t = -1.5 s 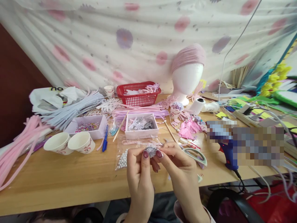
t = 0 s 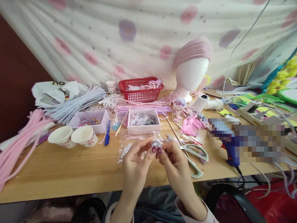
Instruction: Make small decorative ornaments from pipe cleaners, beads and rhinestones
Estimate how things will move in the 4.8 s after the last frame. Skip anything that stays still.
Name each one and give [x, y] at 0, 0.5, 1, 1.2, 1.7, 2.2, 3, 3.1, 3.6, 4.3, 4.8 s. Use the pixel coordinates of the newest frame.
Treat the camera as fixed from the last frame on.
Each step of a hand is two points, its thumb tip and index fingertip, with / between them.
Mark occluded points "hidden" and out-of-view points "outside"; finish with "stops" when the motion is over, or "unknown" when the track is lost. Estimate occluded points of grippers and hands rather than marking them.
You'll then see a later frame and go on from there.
pale blue pipe cleaner flower: [156, 144] [156, 154] [152, 147] [153, 146] [152, 145] [152, 143] [154, 145] [155, 144] [150, 148] stops
left hand: [155, 145]/[154, 138] [154, 150]/[155, 148] [147, 143]/[147, 141] [147, 142]/[146, 140] [147, 143]/[148, 140] [146, 138]/[148, 137] [151, 145]/[153, 139] [153, 145]/[154, 138] [148, 149]/[145, 148] [150, 149]/[146, 149] [151, 146]/[147, 148]
right hand: [158, 148]/[158, 154] [159, 149]/[156, 156] [156, 154]/[152, 145] [155, 152]/[152, 143] [160, 151]/[154, 144] [161, 152]/[155, 149] [161, 153]/[155, 149] [162, 152]/[157, 148] [157, 155]/[152, 153] [158, 155]/[151, 151] [158, 153]/[153, 150]

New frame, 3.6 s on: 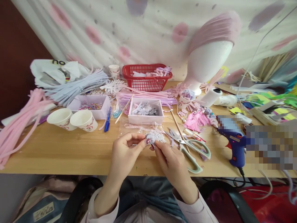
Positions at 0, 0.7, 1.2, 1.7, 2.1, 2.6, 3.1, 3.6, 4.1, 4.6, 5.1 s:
pale blue pipe cleaner flower: [150, 139] [150, 139] [151, 137] [147, 142] [147, 146] [143, 148] [143, 149] [145, 149] [148, 149] [152, 144] [151, 139]
left hand: [148, 140]/[145, 139] [150, 140]/[145, 140] [151, 137]/[147, 139] [149, 141]/[150, 138] [149, 149]/[155, 143] [147, 152]/[149, 146] [148, 152]/[150, 147] [150, 149]/[150, 143] [154, 150]/[153, 148] [154, 143]/[148, 139] [154, 139]/[150, 134]
right hand: [157, 147]/[152, 144] [157, 147]/[151, 143] [158, 145]/[153, 141] [158, 149]/[151, 143] [160, 152]/[152, 147] [158, 154]/[150, 149] [160, 156]/[150, 148] [158, 157]/[151, 151] [160, 158]/[153, 152] [160, 153]/[155, 150] [162, 151]/[157, 146]

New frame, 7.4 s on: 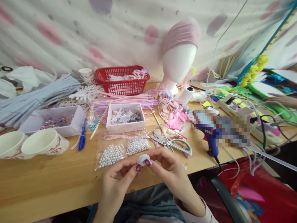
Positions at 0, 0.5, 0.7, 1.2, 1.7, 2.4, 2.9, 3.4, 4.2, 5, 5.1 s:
pale blue pipe cleaner flower: [144, 160] [138, 154] [138, 152] [140, 146] [143, 146] [141, 149] [141, 149] [141, 155] [139, 159] [136, 161] [135, 161]
blue hot glue gun: [210, 134] [211, 134] [210, 132] [182, 174] [179, 172] [183, 171] [184, 171] [186, 169] [186, 169] [182, 168] [181, 169]
left hand: [143, 164]/[139, 163] [135, 160]/[132, 159] [130, 160]/[133, 160] [131, 157]/[136, 152] [134, 158]/[139, 153] [133, 159]/[137, 156] [133, 159]/[137, 157] [133, 161]/[136, 161] [132, 163]/[134, 165] [132, 167]/[133, 164] [132, 167]/[132, 163]
right hand: [148, 161]/[145, 156] [205, 140]/[217, 143] [201, 130]/[204, 137] [179, 184]/[171, 183] [169, 183]/[174, 186] [175, 178]/[170, 180] [173, 177]/[174, 182] [185, 175]/[174, 184] [185, 173]/[172, 179] [184, 173]/[171, 190] unknown

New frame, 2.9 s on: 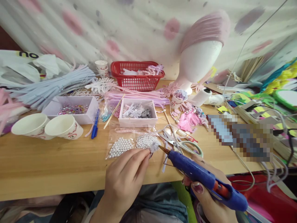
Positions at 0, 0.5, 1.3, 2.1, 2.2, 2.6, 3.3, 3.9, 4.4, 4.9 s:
pale blue pipe cleaner flower: [155, 146] [154, 152] [151, 156] [148, 156] [147, 157] [145, 152] [146, 151] [148, 149] [147, 149] [147, 152]
blue hot glue gun: [202, 175] [204, 173] [205, 174] [203, 173] [202, 174] [199, 177] [195, 182] [193, 186] [197, 181] [201, 180]
left hand: [145, 154]/[150, 153] [144, 156]/[149, 157] [143, 158]/[146, 160] [145, 162]/[144, 160] [145, 162]/[143, 158] [145, 161]/[141, 158] [145, 161]/[137, 168] [147, 161]/[136, 170] [147, 160]/[137, 168] [145, 163]/[139, 167]
right hand: [188, 179]/[185, 184] [201, 179]/[185, 186] [200, 178]/[183, 181] [201, 177]/[181, 191] unknown

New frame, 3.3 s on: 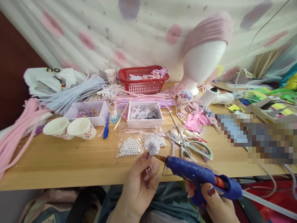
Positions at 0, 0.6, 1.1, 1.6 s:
blue hot glue gun: [200, 175] [199, 177] [204, 175] [207, 172]
right hand: [204, 180]/[183, 185] [199, 184]/[185, 191] [209, 179]/[188, 175] [205, 175]/[197, 189]

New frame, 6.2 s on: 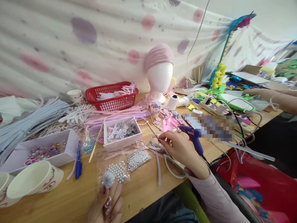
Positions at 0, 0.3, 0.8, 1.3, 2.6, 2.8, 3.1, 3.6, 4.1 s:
pale blue pipe cleaner flower: [109, 179] [111, 179] [111, 180] [122, 179] [168, 185] [168, 184] [168, 184] [168, 183] [178, 193]
silver rhinestone chain: [157, 144] [155, 140] [160, 144] [170, 152] [173, 178] [173, 177] [173, 179] [174, 182] [191, 200]
left hand: [108, 188]/[104, 196] [109, 186]/[106, 195] [110, 186]/[107, 193] [120, 189]/[117, 194] [165, 194]/[163, 190] [166, 194]/[163, 191] [165, 193]/[162, 192] [165, 191]/[163, 189] [175, 204]/[171, 196]
right hand: [163, 141]/[160, 143] [159, 134]/[153, 132] [162, 138]/[159, 140] [175, 150]/[169, 147] [186, 182]/[177, 181] [185, 181]/[176, 182] [184, 180]/[175, 183] [183, 182]/[172, 181] outside/[169, 171]

